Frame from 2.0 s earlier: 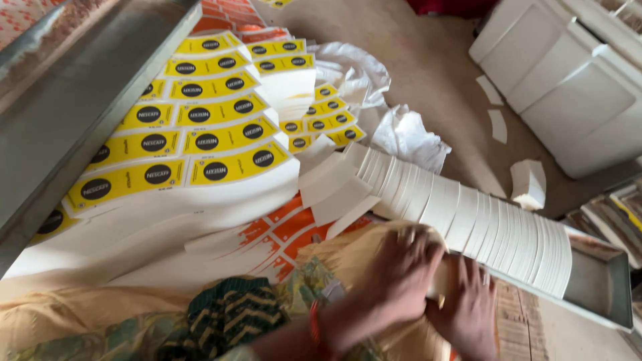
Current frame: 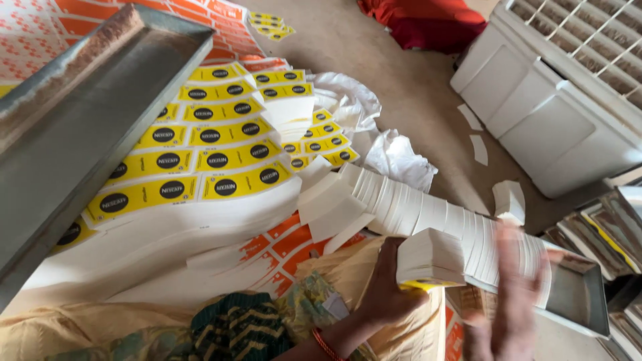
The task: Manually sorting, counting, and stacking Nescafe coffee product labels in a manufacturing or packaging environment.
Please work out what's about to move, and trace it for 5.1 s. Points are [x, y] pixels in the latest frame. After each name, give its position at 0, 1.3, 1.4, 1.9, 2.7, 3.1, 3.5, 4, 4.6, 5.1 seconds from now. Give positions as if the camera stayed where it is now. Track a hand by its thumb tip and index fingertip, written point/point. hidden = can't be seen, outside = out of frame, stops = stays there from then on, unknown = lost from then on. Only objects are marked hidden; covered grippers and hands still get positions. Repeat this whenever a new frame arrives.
thick stack of Nescafe labels: [429, 259] [433, 275] [434, 296] [438, 286] [436, 281] [442, 298] [417, 295] [590, 273] [554, 277] [561, 283]
left hand: [416, 292]/[409, 249] [410, 291]/[423, 244] [413, 294]/[430, 250] [431, 308]/[428, 272] [429, 311]/[422, 269] [416, 302]/[436, 261] [396, 316]/[407, 267] [318, 292]/[318, 274] [281, 301]/[279, 292] [277, 303]/[276, 294]
right hand: [427, 305]/[457, 237] [424, 297]/[440, 258] [425, 308]/[447, 267] [419, 302]/[476, 245] [421, 317]/[480, 258] [431, 322]/[455, 283] [427, 323]/[438, 273] [573, 286]/[605, 295] [548, 268]/[581, 271] [530, 240]/[534, 232]

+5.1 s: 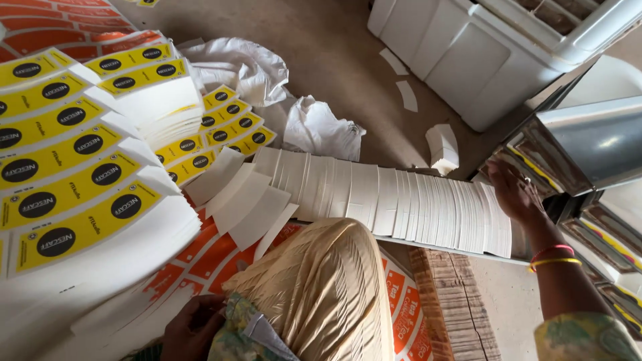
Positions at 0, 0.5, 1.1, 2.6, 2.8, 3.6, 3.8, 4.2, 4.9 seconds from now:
small bunch of loose Nescafe labels: [244, 203] [244, 203] [244, 203] outside outside outside outside outside outside
left hand: [219, 313]/[218, 302] [220, 311]/[219, 303] [220, 309]/[220, 303] outside outside outside outside outside outside
right hand: [464, 183]/[468, 172] [462, 185]/[466, 166] [423, 193]/[432, 169] [284, 312]/[261, 278] [368, 333]/[354, 310] outside outside/[442, 353] outside outside/[524, 356]

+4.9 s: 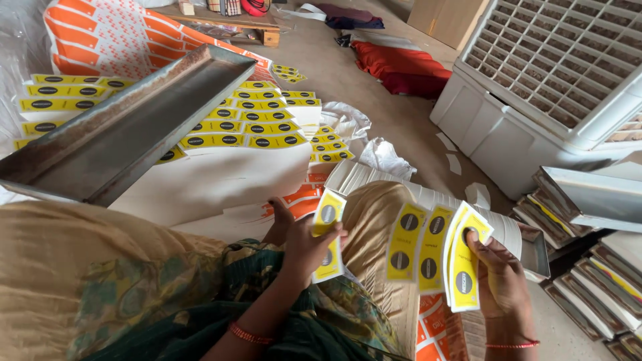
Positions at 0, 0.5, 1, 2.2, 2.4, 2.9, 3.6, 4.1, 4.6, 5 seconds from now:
small bunch of loose Nescafe labels: [433, 253] [405, 228] [352, 199] [383, 223] [366, 234] [396, 216] [386, 211] [397, 208] [401, 206] [391, 210]
left hand: [340, 227]/[339, 225] [341, 194]/[371, 203] [344, 184]/[347, 201] [349, 193]/[361, 208] [367, 204]/[375, 214] [379, 220]/[379, 213] [374, 203]/[373, 205] [381, 205]/[379, 207] [382, 208]/[378, 209] [364, 191]/[370, 188]
right hand: [477, 236]/[468, 232] [448, 210]/[438, 209] [501, 230]/[491, 235] [416, 219]/[419, 232] [382, 214]/[384, 204] [436, 231]/[447, 217] [416, 238]/[419, 229] [427, 232]/[426, 229] [400, 240]/[412, 219] [405, 236]/[404, 230]

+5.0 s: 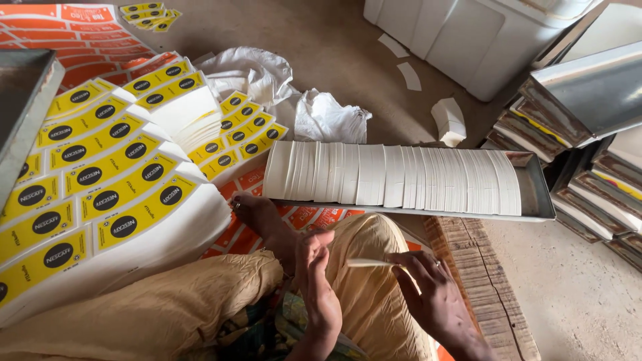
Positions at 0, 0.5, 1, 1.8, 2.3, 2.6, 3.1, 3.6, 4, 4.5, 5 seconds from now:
small bunch of loose Nescafe labels: [373, 264] [373, 251] [524, 164] [505, 201] [569, 205] hidden hidden hidden hidden hidden hidden
left hand: [324, 252]/[332, 235] [352, 258]/[353, 244] [296, 278]/[285, 258] [176, 295]/[178, 291] unknown
right hand: [400, 272]/[395, 260] [403, 267]/[399, 248] [532, 168]/[533, 170] [477, 189]/[509, 167] outside/[329, 344] [406, 284]/[416, 263] [328, 310]/[335, 278] [500, 176]/[519, 158] [205, 116]/[207, 105] [165, 119]/[141, 80] [175, 115]/[146, 72]

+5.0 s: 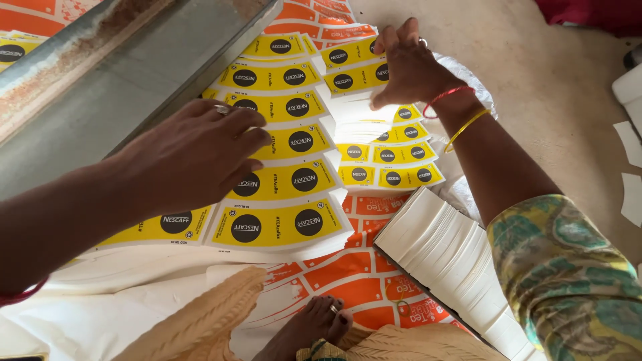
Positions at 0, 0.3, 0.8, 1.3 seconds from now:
stack of two-label Nescafe sheets: [358, 64] [358, 64] [373, 65] [364, 64]
left hand: [256, 172]/[265, 140] [275, 171]/[281, 139] [256, 181]/[262, 145] [328, 107]/[322, 68]
right hand: [378, 107]/[382, 48] [362, 78]/[398, 21] [382, 42]/[384, 47] [371, 44]/[381, 41]

